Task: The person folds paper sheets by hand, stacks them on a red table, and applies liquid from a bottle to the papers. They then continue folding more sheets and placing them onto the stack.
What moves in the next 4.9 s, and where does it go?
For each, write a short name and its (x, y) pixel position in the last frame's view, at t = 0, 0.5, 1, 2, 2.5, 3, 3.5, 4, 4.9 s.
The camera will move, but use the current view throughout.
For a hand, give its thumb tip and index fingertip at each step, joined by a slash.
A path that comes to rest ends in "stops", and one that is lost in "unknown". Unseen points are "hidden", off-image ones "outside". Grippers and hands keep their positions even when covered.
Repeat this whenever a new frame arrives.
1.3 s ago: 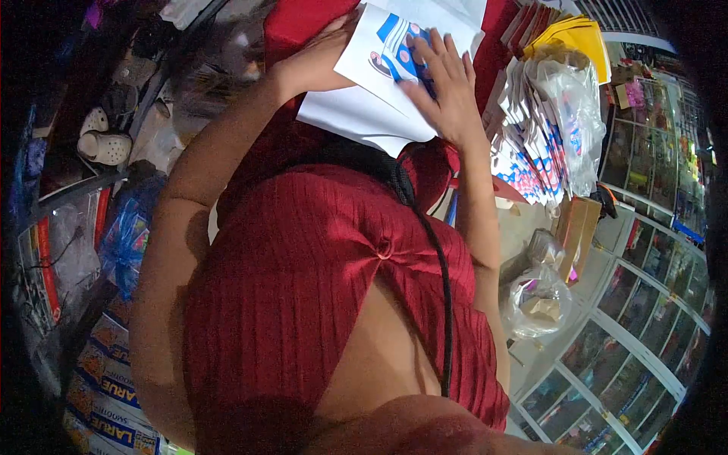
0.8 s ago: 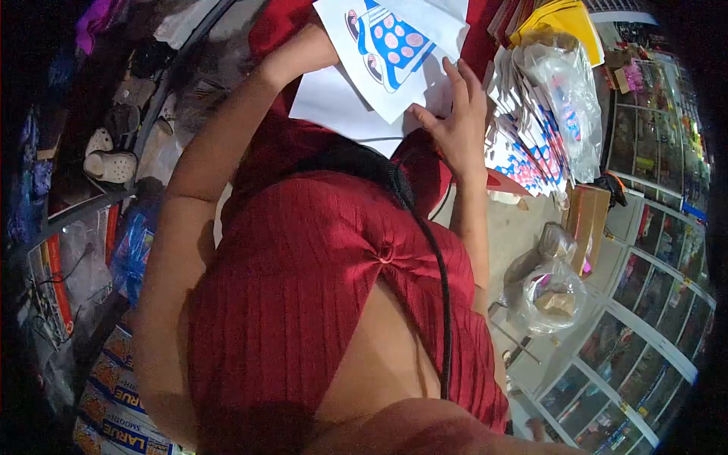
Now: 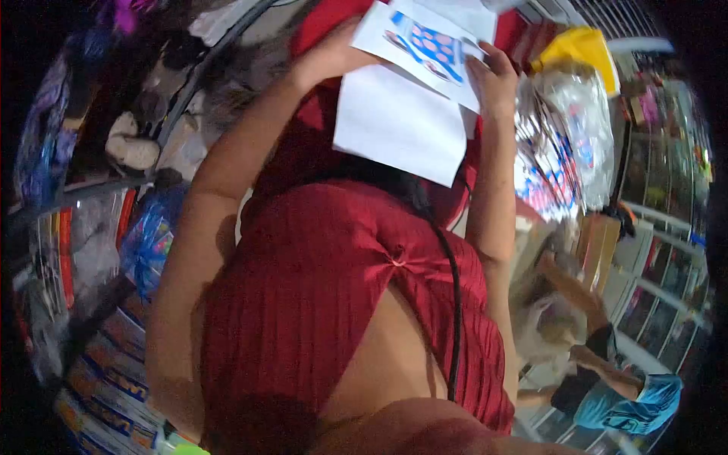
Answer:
paper sheet with blue and pink print: (419, 50) (434, 46) (426, 53) (421, 40) (426, 39) (427, 29) (435, 32) (441, 34) (451, 44)
plain white paper sheet: (400, 127) (400, 127) (400, 127) (400, 127) (400, 127) (400, 127) (402, 112) (399, 111) (394, 118)
left hand: (395, 54)/(398, 30) (396, 53)/(396, 19) (381, 9)/outside (381, 15)/(390, 1) (392, 21)/(401, 8) (394, 17)/outside (401, 24)/outside (406, 26)/(416, 1) (419, 47)/(427, 6)
right hand: (468, 57)/(477, 45) (476, 51)/(477, 44) (471, 52)/(472, 46) (470, 61)/(469, 52) (465, 55)/(472, 40) (465, 56)/(476, 40) (446, 91)/(474, 64) (437, 114)/(478, 76) (436, 163)/(424, 128)

